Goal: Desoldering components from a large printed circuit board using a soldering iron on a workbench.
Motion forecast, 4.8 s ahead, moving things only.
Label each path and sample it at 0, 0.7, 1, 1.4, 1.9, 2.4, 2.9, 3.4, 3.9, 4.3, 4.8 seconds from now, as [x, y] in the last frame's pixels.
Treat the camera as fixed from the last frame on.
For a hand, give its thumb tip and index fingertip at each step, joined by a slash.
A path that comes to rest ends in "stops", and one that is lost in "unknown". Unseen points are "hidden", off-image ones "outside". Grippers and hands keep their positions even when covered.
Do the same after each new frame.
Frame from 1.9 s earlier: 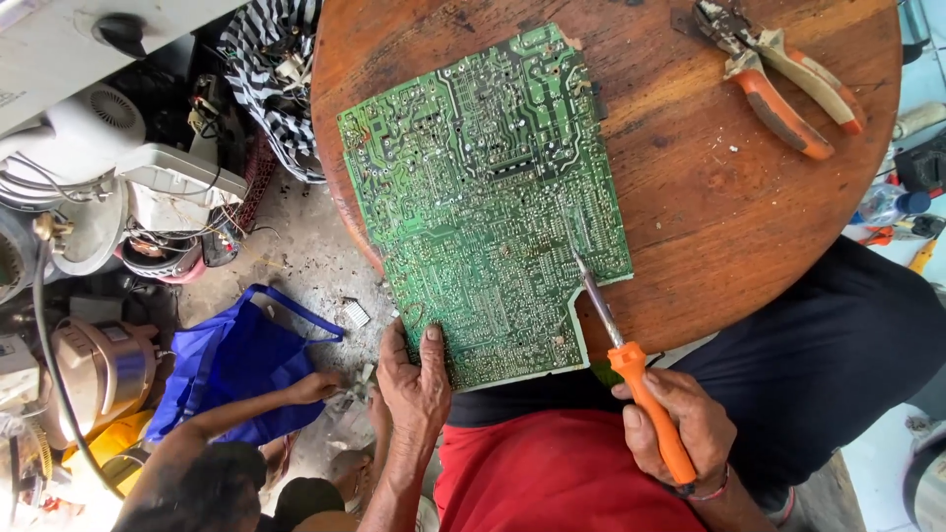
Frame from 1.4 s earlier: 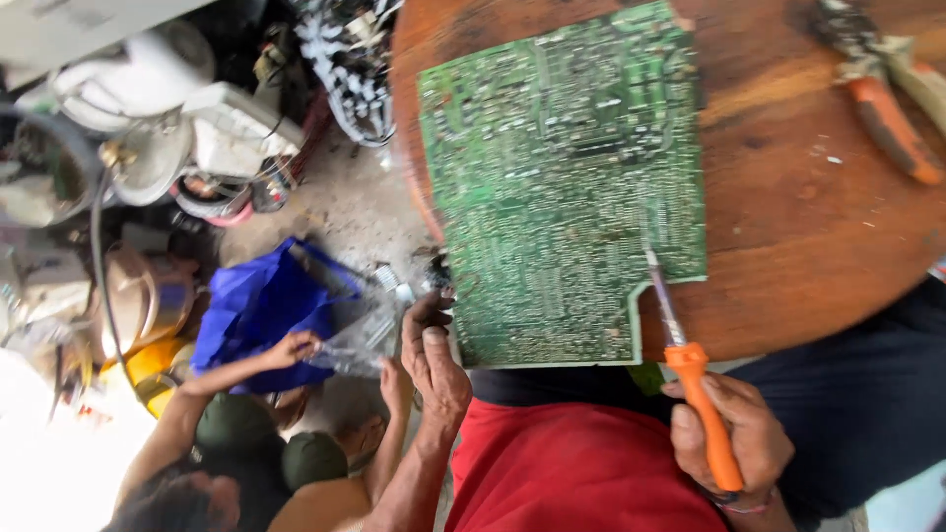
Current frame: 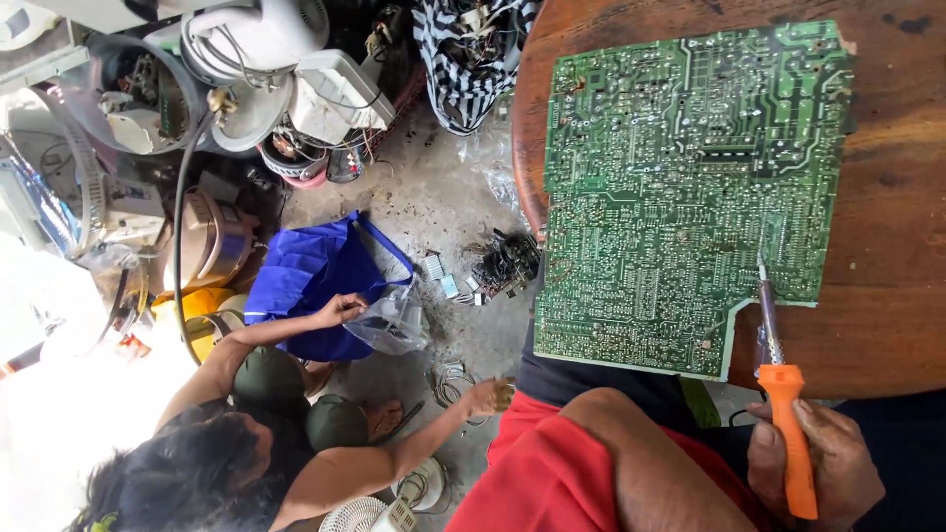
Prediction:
left hand: [492, 359]/[493, 339] [511, 360]/[499, 329] [589, 350]/[564, 299] [591, 267]/[550, 228] [573, 239]/[546, 220] [571, 241]/[547, 220] [455, 264]/[453, 253] [496, 274]/[487, 238] [592, 262]/[545, 215] [587, 262]/[544, 218] [585, 266]/[543, 217]
right hand: [765, 410]/[770, 403] [800, 401]/[775, 402] [752, 417]/[778, 400] [770, 434]/[805, 415] [766, 431]/[803, 416] [784, 439]/[811, 413] [785, 435]/[814, 415] [780, 436]/[806, 417] [772, 434]/[802, 414] stops

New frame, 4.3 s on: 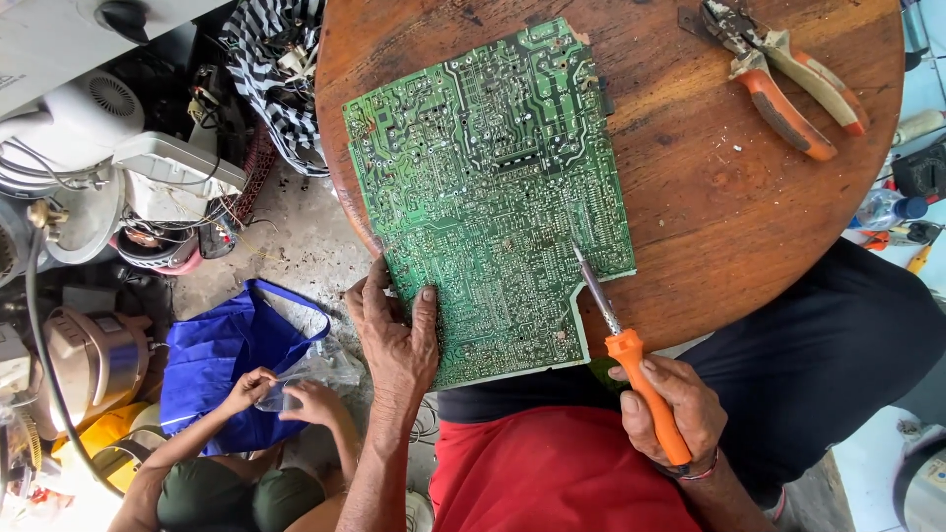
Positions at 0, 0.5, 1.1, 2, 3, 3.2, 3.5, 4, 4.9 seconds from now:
orange-handled soldering iron: [630, 358] [628, 353] [627, 352] [622, 329] [633, 334] [634, 340] [635, 347] [639, 353] [641, 363]
right hand: [627, 396]/[643, 370] [623, 391]/[640, 366] [623, 389]/[640, 364] [617, 368]/[635, 340] [634, 374]/[647, 349] [636, 379]/[649, 353] [639, 384]/[652, 360] [640, 393]/[654, 368] [641, 403]/[656, 377]

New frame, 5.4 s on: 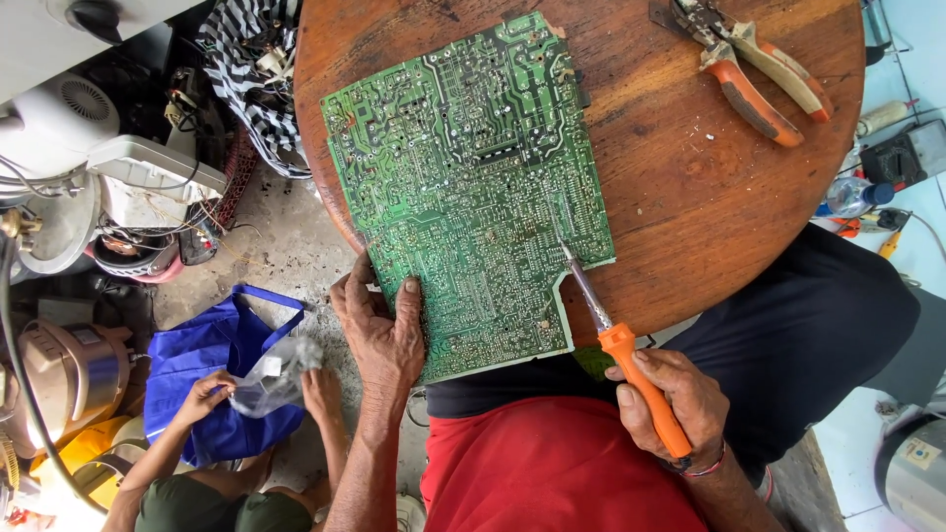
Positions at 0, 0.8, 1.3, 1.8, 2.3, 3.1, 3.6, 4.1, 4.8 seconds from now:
orange-handled soldering iron: [622, 352] [631, 348] [657, 328] [655, 328] [652, 342] [629, 348] [619, 345] [620, 345] [612, 337]
left hand: [409, 283]/[367, 253] [410, 283]/[365, 254] [411, 284]/[366, 254] [410, 284]/[366, 255] [408, 283]/[368, 255] [434, 309]/[389, 287] stops
right hand: [621, 387]/[638, 364] [631, 383]/[642, 355] [664, 369]/[667, 337] [658, 367]/[665, 332] [654, 381]/[668, 349] [622, 381]/[638, 355] [611, 378]/[625, 354] [612, 378]/[627, 355] [603, 369]/[619, 346]

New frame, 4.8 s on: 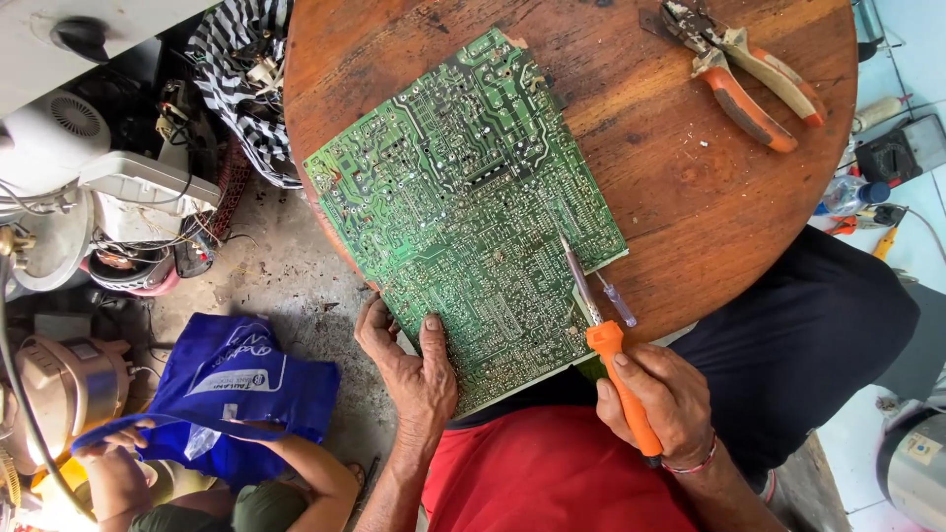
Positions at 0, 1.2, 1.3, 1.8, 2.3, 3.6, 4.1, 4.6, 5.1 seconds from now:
orange-handled soldering iron: [609, 349] [594, 331] [594, 330] [600, 346] [610, 360] [650, 340] [644, 320] [636, 304] [653, 321]
right hand: [600, 381]/[616, 358] [582, 359]/[597, 337] [582, 359]/[599, 339] [588, 377]/[606, 356] [598, 390]/[617, 369] [654, 378]/[667, 355] [655, 357]/[662, 332] [630, 337]/[636, 306] [665, 357]/[671, 330]

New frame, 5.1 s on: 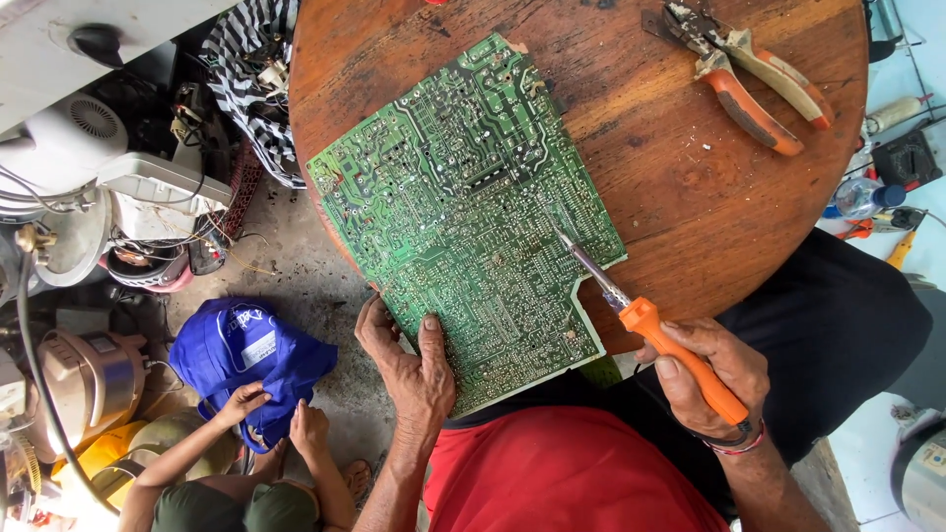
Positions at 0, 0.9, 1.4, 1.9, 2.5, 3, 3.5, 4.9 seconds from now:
large green circuit board: [470, 226] [471, 228] [472, 233] [461, 222] [459, 204] [446, 183] [432, 130] [455, 207]
orange-handled soldering iron: [647, 327] [722, 272] [667, 206] [747, 251] stops
small screwdriver with clear purple handle: [616, 311] [616, 311] [616, 311] [616, 311] [671, 209] [663, 180] [486, 231] [501, 328]
left hand: [427, 324]/[385, 298] [563, 400]/[510, 333] [507, 387]/[515, 337] [465, 380]/[486, 312] [413, 311]/[449, 221] [373, 244]/[391, 175] [263, 29]/[281, 49] [487, 328]/[509, 369]
right hand: [661, 362]/[668, 336] [696, 301]/[713, 283] [689, 228]/[648, 209] [659, 356]/[658, 270] [663, 247]/[686, 176] [660, 216]/[672, 151] [590, 244]/[585, 201] [585, 325]/[582, 303]

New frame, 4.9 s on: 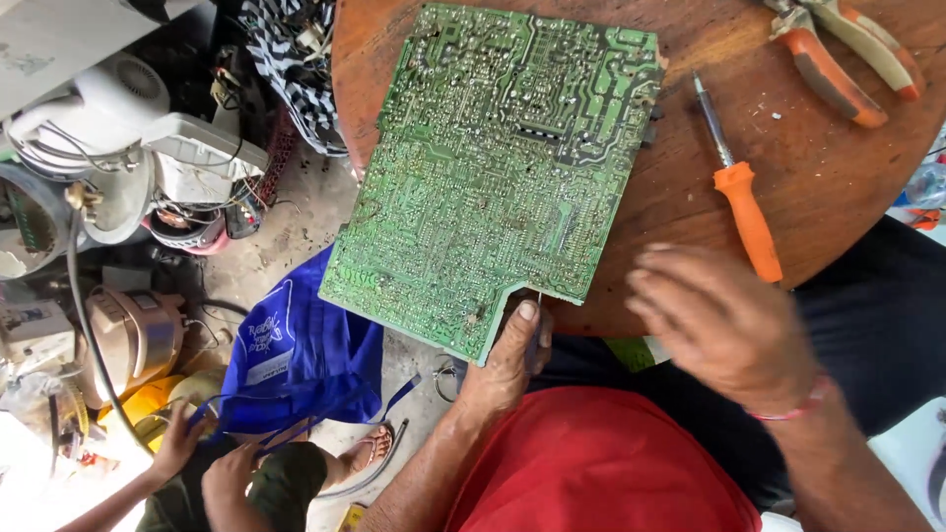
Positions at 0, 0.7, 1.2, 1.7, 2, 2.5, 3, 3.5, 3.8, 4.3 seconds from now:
large green circuit board: [500, 174] [501, 172] [501, 162] [491, 156] [484, 134] [502, 119] [497, 120] stops
orange-handled soldering iron: [736, 186] [731, 186] [751, 260] [828, 268] [695, 253] [636, 173] [620, 173] [631, 181] stops
small screwdriver with clear purple handle: [540, 303] [529, 301] [512, 294] [490, 281] [452, 264] [442, 239] stops
left hand: [527, 301]/[546, 345] [526, 308]/[532, 300] [507, 302]/[519, 306] [483, 293]/[492, 284] [442, 271]/[453, 274] [428, 242]/[444, 241] [428, 239]/[443, 250] [430, 244]/[446, 246] [431, 242]/[443, 257] [428, 241]/[441, 253]
right hand: [633, 303]/[633, 279] [732, 235]/[724, 204] [773, 323]/[758, 289] [835, 309]/[776, 324] [758, 300]/[737, 251] [713, 156]/[674, 152] [684, 164]/[656, 147] [695, 172]/[665, 149] stops

